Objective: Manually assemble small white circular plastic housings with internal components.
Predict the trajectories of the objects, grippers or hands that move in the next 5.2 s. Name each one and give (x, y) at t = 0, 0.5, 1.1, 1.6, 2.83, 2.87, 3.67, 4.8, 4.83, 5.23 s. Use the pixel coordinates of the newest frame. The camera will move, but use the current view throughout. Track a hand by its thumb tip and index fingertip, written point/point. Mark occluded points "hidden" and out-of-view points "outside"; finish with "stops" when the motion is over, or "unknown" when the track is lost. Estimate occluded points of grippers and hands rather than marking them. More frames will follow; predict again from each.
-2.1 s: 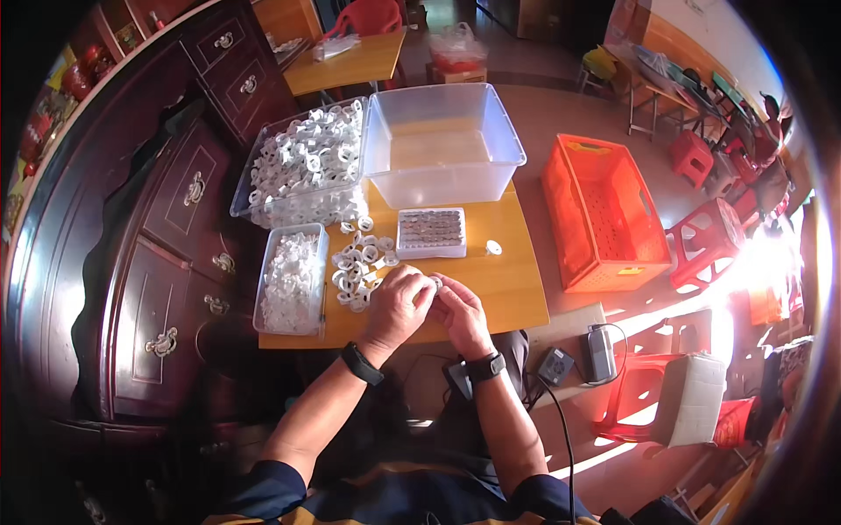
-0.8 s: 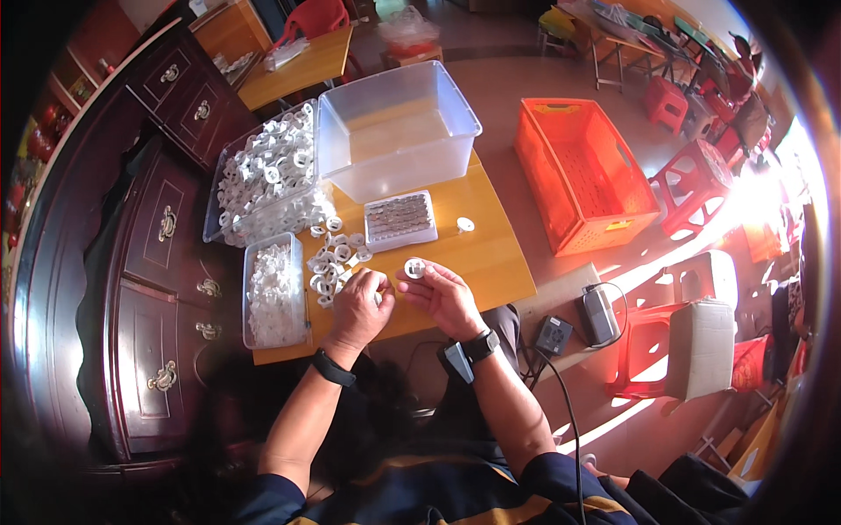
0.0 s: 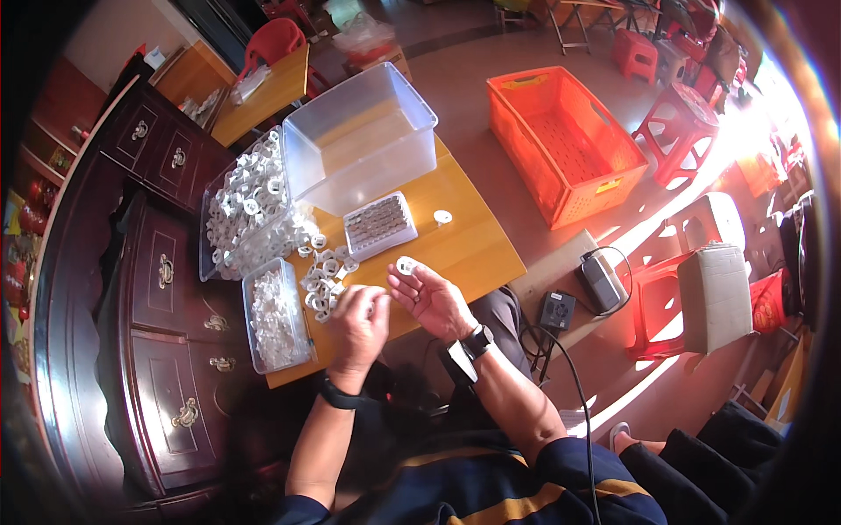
white circular plastic housing: (405, 265) (403, 265) (403, 265) (421, 263) (435, 270) (435, 269) hidden (500, 260) (506, 260) (530, 273)
thin metal tool with blue-white handle: (313, 340) hidden hidden hidden (423, 277) (423, 278) hidden (492, 269) (500, 271) (541, 284)
left hand: (381, 297)/(380, 294) (320, 338)/(307, 336) (329, 357)/(316, 338) (327, 359)/(313, 350) (421, 279)/(415, 277) (421, 278)/(415, 276) (423, 275)/(418, 274) (469, 283)/(478, 276) (475, 285)/(484, 278) (518, 288)/(532, 281)
right hand: (419, 267)/(401, 263) (416, 265)/(400, 261) (415, 266)/(399, 261) (434, 266)/(419, 258) (453, 267)/(436, 268) (453, 267)/(436, 268) unknown

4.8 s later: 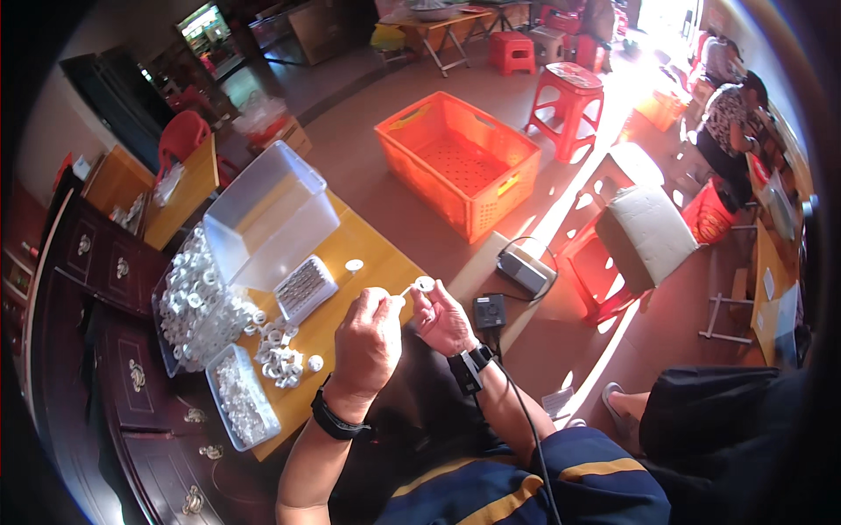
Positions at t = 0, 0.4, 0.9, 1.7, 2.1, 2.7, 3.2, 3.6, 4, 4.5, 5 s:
white circular plastic housing: (423, 283) (451, 288) (520, 245) (539, 234) (517, 225) (499, 237) (463, 244) (463, 245) (461, 247) (463, 245) (441, 263)
thin metal tool with blue-white handle: (405, 293) (443, 292) (455, 318) (444, 355) (431, 354) (427, 333) (514, 368) (525, 391) (528, 388) (516, 370) (408, 300)
left hand: (392, 312)/(397, 303) (430, 303)/(439, 292) (433, 329)/(444, 320) (419, 369)/(428, 361) (407, 368)/(415, 357) (403, 357)/(408, 348) (491, 393)/(491, 376) (515, 401)/(509, 387) (490, 397)/(498, 384) (488, 394)/(484, 383) (397, 325)/(389, 318)
right hand: (439, 282)/(421, 283) (466, 284)/(447, 285) (533, 255)/(519, 247) (557, 241)/(540, 235) (532, 234)/(519, 223) (513, 244)/(500, 233) (476, 251)/(463, 240) (476, 249)/(468, 235) (472, 253)/(465, 239) (477, 250)/(464, 238) (459, 266)/(443, 258)

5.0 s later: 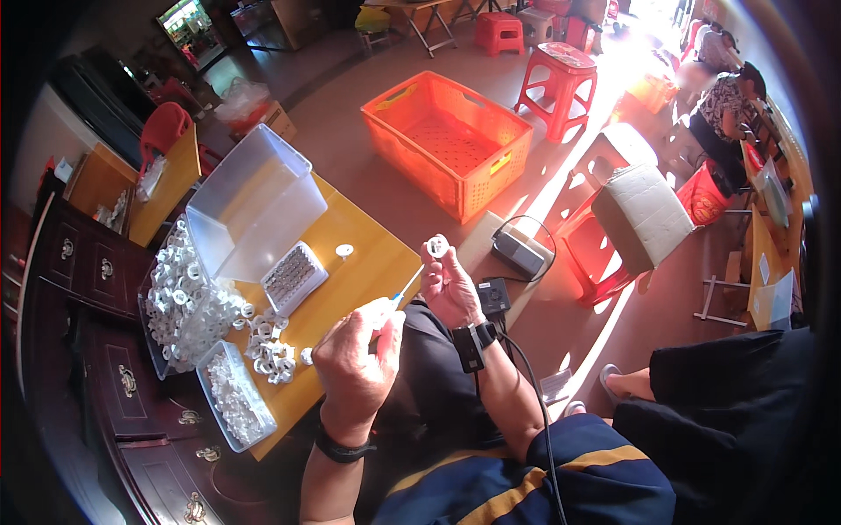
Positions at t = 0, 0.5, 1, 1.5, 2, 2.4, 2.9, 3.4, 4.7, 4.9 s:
white circular plastic housing: (436, 245) (414, 261) (390, 267) (375, 275) (374, 275) (378, 273) (384, 265) (382, 269) hidden hidden
thin metal tool with blue-white handle: (406, 287) (401, 286) (393, 283) (373, 281) (375, 282) (384, 285) (365, 265) (377, 284) (263, 411) (273, 422)
left hand: (395, 315)/(386, 308) (394, 309)/(387, 301) (386, 306)/(385, 296) (365, 291)/(363, 286) (368, 296)/(368, 290) (377, 306)/(379, 294) (358, 295)/(355, 283) (372, 307)/(376, 299) (273, 420)/(264, 416) (286, 426)/(281, 427)
right hand: (456, 248)/(438, 240) (430, 263)/(411, 259) (409, 264)/(389, 267) (391, 271)/(378, 274) (388, 271)/(377, 274) (394, 269)/(380, 272) (399, 266)/(383, 264) (395, 269)/(384, 268) (462, 216)/(440, 209) (433, 244)/(416, 246)

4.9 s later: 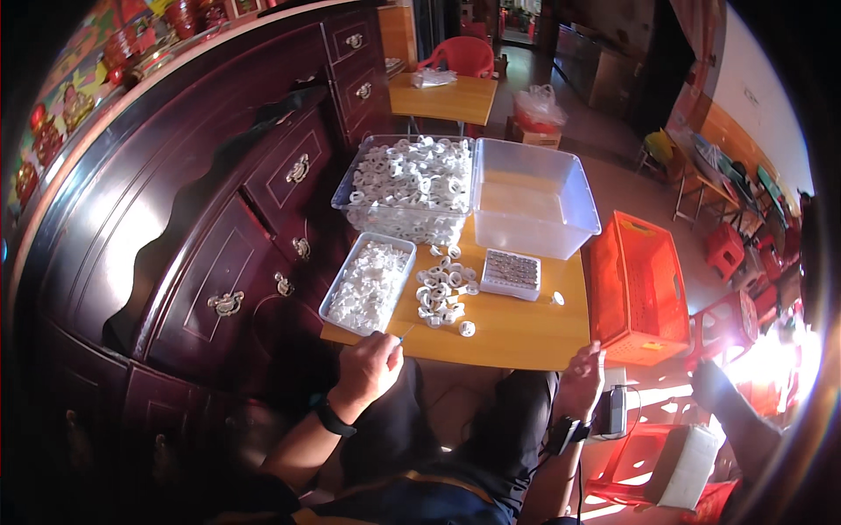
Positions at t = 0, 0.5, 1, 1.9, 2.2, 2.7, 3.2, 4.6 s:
thin metal tool with blue-white handle: (399, 337) (408, 317) (406, 329) stops
white circular plastic housing: (467, 328) (467, 328) (467, 328) (469, 327) (482, 332) (479, 358) (481, 365) (469, 369)
left hand: (397, 348)/(396, 345) (415, 347)/(412, 332) (452, 404)/(459, 394) (430, 403)/(428, 397) (432, 389)/(433, 384) (451, 370)/(450, 367) stops
right hand: (605, 352)/(596, 343) (504, 359)/(497, 356) (459, 367)/(438, 368) (464, 332)/(470, 317) (489, 333)/(483, 324) (485, 363)/(482, 352) (479, 367)/(480, 358) (483, 372)/(468, 364)

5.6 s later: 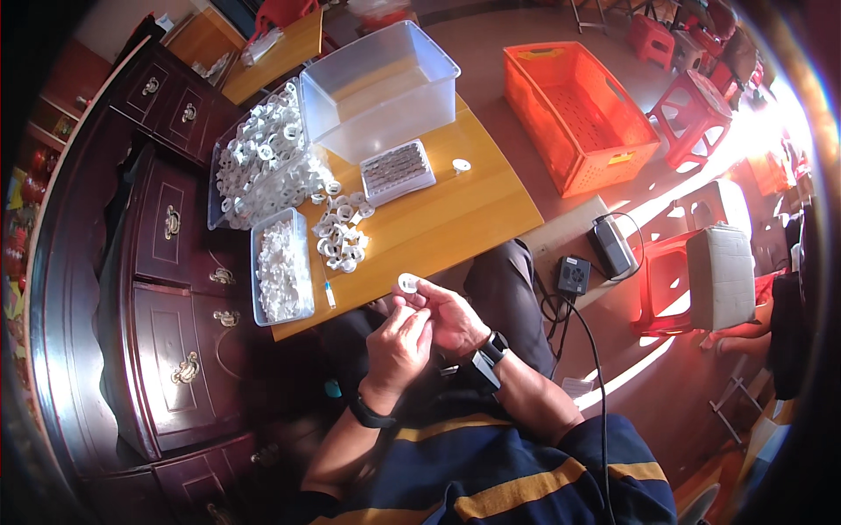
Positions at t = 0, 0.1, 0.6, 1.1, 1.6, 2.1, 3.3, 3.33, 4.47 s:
thin metal tool with blue-white handle: (328, 290) (328, 290) (327, 285) (310, 300) (404, 291) (410, 289) (406, 288) (405, 288) (320, 285)
white circular plastic housing: (407, 283) (409, 282) (411, 280) (417, 274) (422, 275) (419, 279) (420, 279) (419, 279) (426, 271)
left hand: (426, 320)/(427, 313) (412, 315)/(412, 307) (338, 288)/(321, 273) (311, 310)/(307, 296) (390, 312)/(393, 296) (401, 306)/(403, 295) (395, 308)/(397, 301) (395, 308)/(397, 301) (340, 306)/(332, 294)
right hand: (422, 280)/(403, 280) (422, 279)/(404, 279) (425, 277)/(411, 276) (430, 271)/(417, 271) (436, 271)/(424, 271) (435, 275)/(423, 270) (434, 277)/(420, 272) (433, 278)/(420, 272) (442, 269)/(425, 263)

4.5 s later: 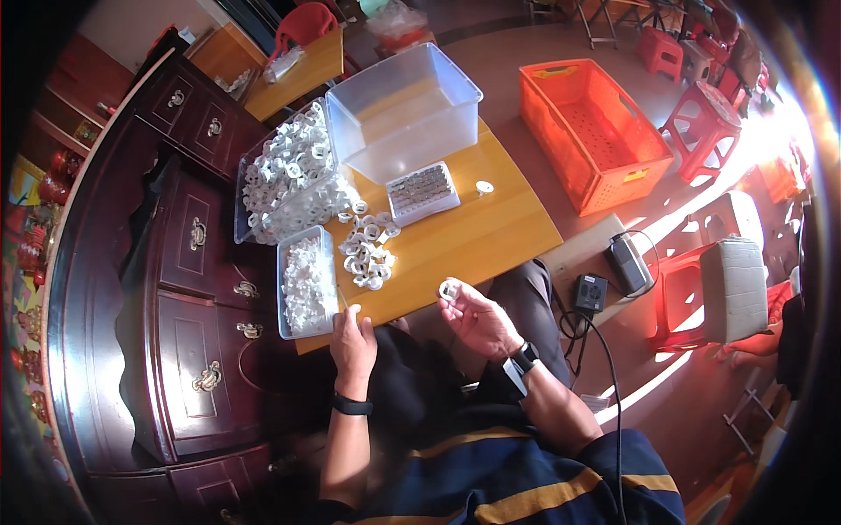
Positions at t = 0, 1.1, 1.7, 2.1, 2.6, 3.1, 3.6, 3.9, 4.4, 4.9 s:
thin metal tool with blue-white handle: (346, 301) (336, 275) stops
white circular plastic housing: (449, 289) (446, 303) stops
white circular plastic housing: (360, 280) (360, 280) (364, 281) (366, 280) (376, 288) (374, 292) (382, 292) (383, 292) (386, 291) (416, 274)
left hand: (364, 322)/(356, 310) (460, 335)/(460, 325) (369, 286)/(360, 279) (369, 283)/(360, 276) (382, 294)/(372, 288) (380, 299)/(371, 294) (382, 298)/(375, 289) (382, 297)/(375, 288) (384, 296)/(379, 289) (410, 278)/(408, 269)
right hand: (465, 287)/(449, 281) (459, 299)/(444, 296) stops

